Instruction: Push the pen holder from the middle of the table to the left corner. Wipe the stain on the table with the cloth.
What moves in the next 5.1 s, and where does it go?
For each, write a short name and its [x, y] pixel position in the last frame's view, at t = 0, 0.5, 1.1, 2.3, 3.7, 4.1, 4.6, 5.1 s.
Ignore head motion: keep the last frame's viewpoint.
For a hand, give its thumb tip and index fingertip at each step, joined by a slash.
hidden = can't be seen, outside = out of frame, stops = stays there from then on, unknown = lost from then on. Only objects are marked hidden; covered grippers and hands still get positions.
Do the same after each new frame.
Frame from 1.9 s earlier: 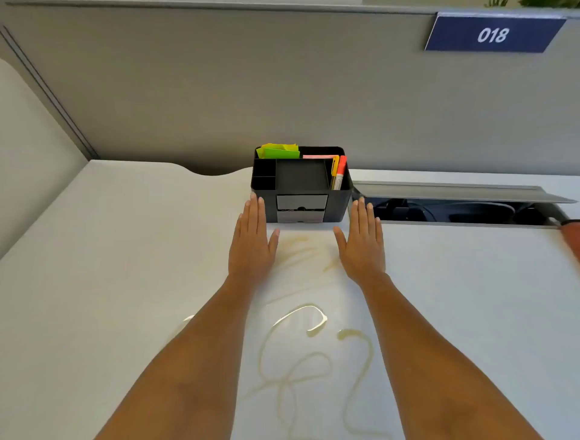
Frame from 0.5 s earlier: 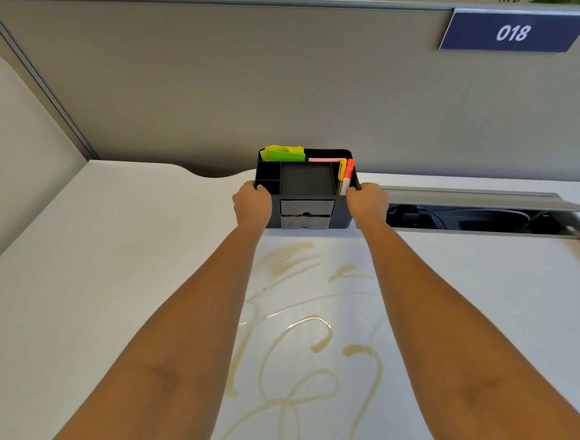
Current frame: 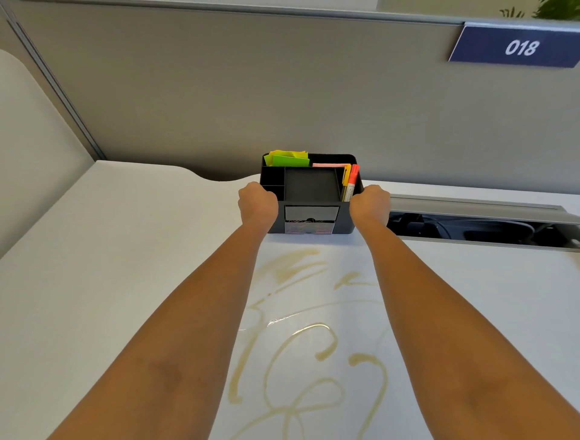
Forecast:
black pen holder: [311, 193] [250, 170] [152, 188] [142, 200] stops
orange cloth with black trim: hidden hidden hidden hidden outside outside [568, 243] [407, 292]
left hand: [260, 194]/[260, 195] [185, 176]/[190, 176] [69, 202]/[80, 200] [218, 217]/[217, 200] [293, 242]/[285, 227] [290, 242]/[285, 226] [295, 243]/[291, 227] [248, 257]/[248, 242]
right hand: [357, 193]/[358, 197] [299, 165]/[300, 168] [190, 176]/[198, 178] [320, 200]/[314, 200] outside outside outside [342, 273]/[343, 255]

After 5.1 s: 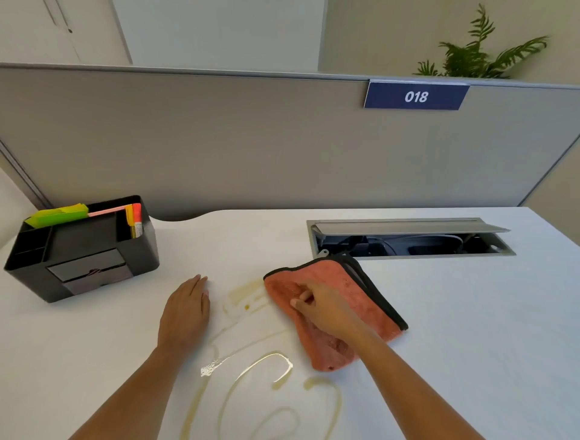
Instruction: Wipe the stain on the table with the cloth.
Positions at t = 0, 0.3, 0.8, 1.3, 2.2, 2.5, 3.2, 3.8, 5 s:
orange cloth with black trim: [335, 308] [334, 311] [333, 332] [323, 326] [308, 285] [285, 318] [270, 280] [281, 291] [238, 225]
left hand: [201, 294]/[202, 279] [186, 306]/[190, 290] [182, 311]/[186, 291] [182, 312]/[184, 289] [182, 310]/[186, 288] [182, 311]/[184, 290] [181, 311]/[186, 287] [181, 311]/[186, 287] [166, 290]/[171, 270]
right hand: [291, 298]/[294, 282] [279, 317]/[293, 281] [295, 340]/[288, 305] [279, 331]/[278, 297] [261, 280]/[268, 257] [249, 329]/[244, 298] [272, 261]/[254, 267] [257, 272]/[278, 259] [214, 224]/[220, 210]

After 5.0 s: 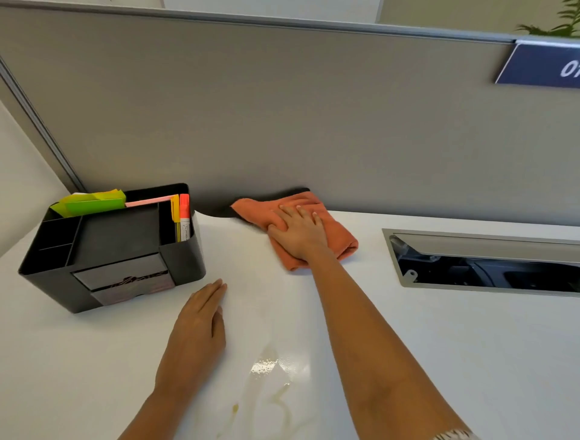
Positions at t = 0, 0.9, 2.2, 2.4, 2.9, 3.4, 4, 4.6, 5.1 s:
orange cloth with black trim: [299, 229] [363, 345] [280, 293] [296, 345] [262, 392] [210, 409] [264, 353] [171, 382] outside
left hand: [216, 309]/[221, 283] [214, 310]/[222, 280] [160, 333]/[164, 304] [158, 334]/[164, 306] [127, 349]/[145, 323] [163, 362]/[170, 343] [298, 364]/[283, 324] [198, 385]/[188, 339] outside
right hand: [271, 225]/[276, 207] [325, 346]/[323, 304] [239, 279]/[239, 255] [257, 343]/[242, 310] [214, 398]/[194, 358] [215, 364]/[199, 354] [350, 340]/[359, 313] [359, 340]/[361, 314] [370, 337]/[365, 311]

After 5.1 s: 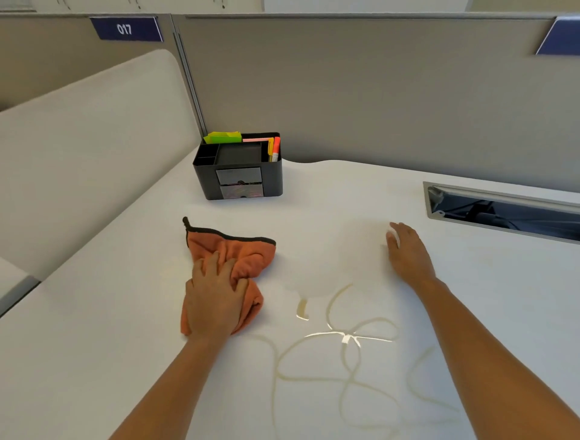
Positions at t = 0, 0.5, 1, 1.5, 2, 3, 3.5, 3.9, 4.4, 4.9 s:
orange cloth with black trim: [225, 278] [247, 247] [236, 307] [181, 292] [233, 257] [343, 296] [324, 249] [352, 303] [348, 332] [347, 346]
left hand: [241, 277]/[232, 260] [262, 251]/[255, 226] [254, 313]/[250, 286] [198, 295]/[193, 275] [247, 256]/[238, 238] [359, 311]/[357, 284] [340, 256]/[331, 236] [360, 296]/[347, 268] [270, 289]/[272, 272] [263, 288]/[269, 270]
right hand: [392, 235]/[392, 224] [396, 248]/[398, 233] [396, 250]/[398, 235] [396, 250]/[399, 235] [395, 250]/[397, 235] [401, 250]/[398, 235] [403, 248]/[398, 234] [417, 247]/[403, 240] [316, 337]/[317, 297] [313, 354]/[309, 309]

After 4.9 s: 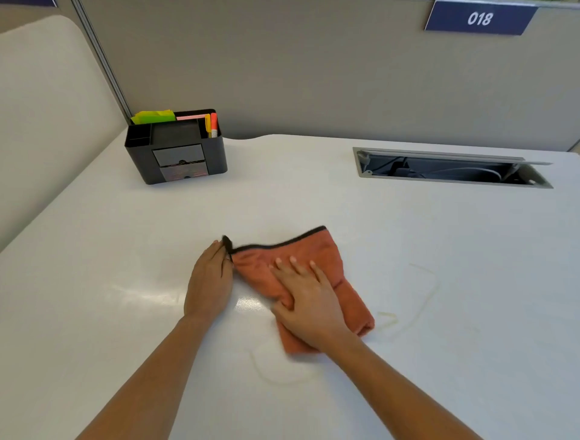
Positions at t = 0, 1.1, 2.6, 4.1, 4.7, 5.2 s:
orange cloth with black trim: [306, 288] [376, 296] [443, 248] [415, 330] [349, 271] [305, 232]
left hand: [224, 256]/[227, 240] [270, 248]/[269, 240] [276, 256]/[275, 235] [277, 254]/[277, 237] [278, 237]/[281, 249] [261, 224]/[258, 210]
right hand: [279, 300]/[270, 265] [348, 294]/[342, 263] [414, 238]/[424, 220] [378, 341]/[362, 300] unknown

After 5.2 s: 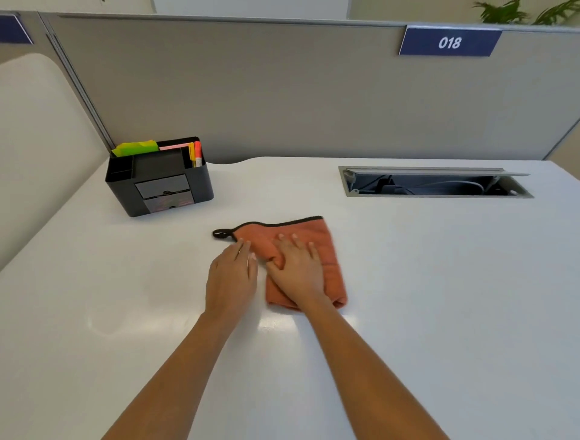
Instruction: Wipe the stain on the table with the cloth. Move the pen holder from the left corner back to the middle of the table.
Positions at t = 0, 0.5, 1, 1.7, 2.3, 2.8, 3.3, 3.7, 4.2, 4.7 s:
black pen holder: [160, 176] [160, 176] [160, 176] [160, 176] [160, 176] [162, 173] [241, 153] [307, 155] [311, 161] [313, 157]
orange cloth with black trim: [295, 261] [315, 270] [325, 264] [352, 270] [350, 252] stops
left hand: [250, 255]/[246, 239] [277, 239]/[264, 246] [307, 234]/[298, 242] [286, 232]/[278, 228] [126, 169]/[123, 164] [111, 186]/[116, 185] [196, 157]/[201, 158] [268, 154]/[269, 155] [273, 159]/[273, 162] [274, 169]/[265, 172]
right hand: [258, 228]/[257, 206] [327, 243]/[341, 235] [348, 239]/[354, 235] [379, 223]/[382, 209] [224, 156]/[229, 160] [203, 162]/[208, 165] [284, 147]/[283, 153] [349, 152]/[347, 158] [352, 156]/[351, 164] [370, 154]/[369, 160]

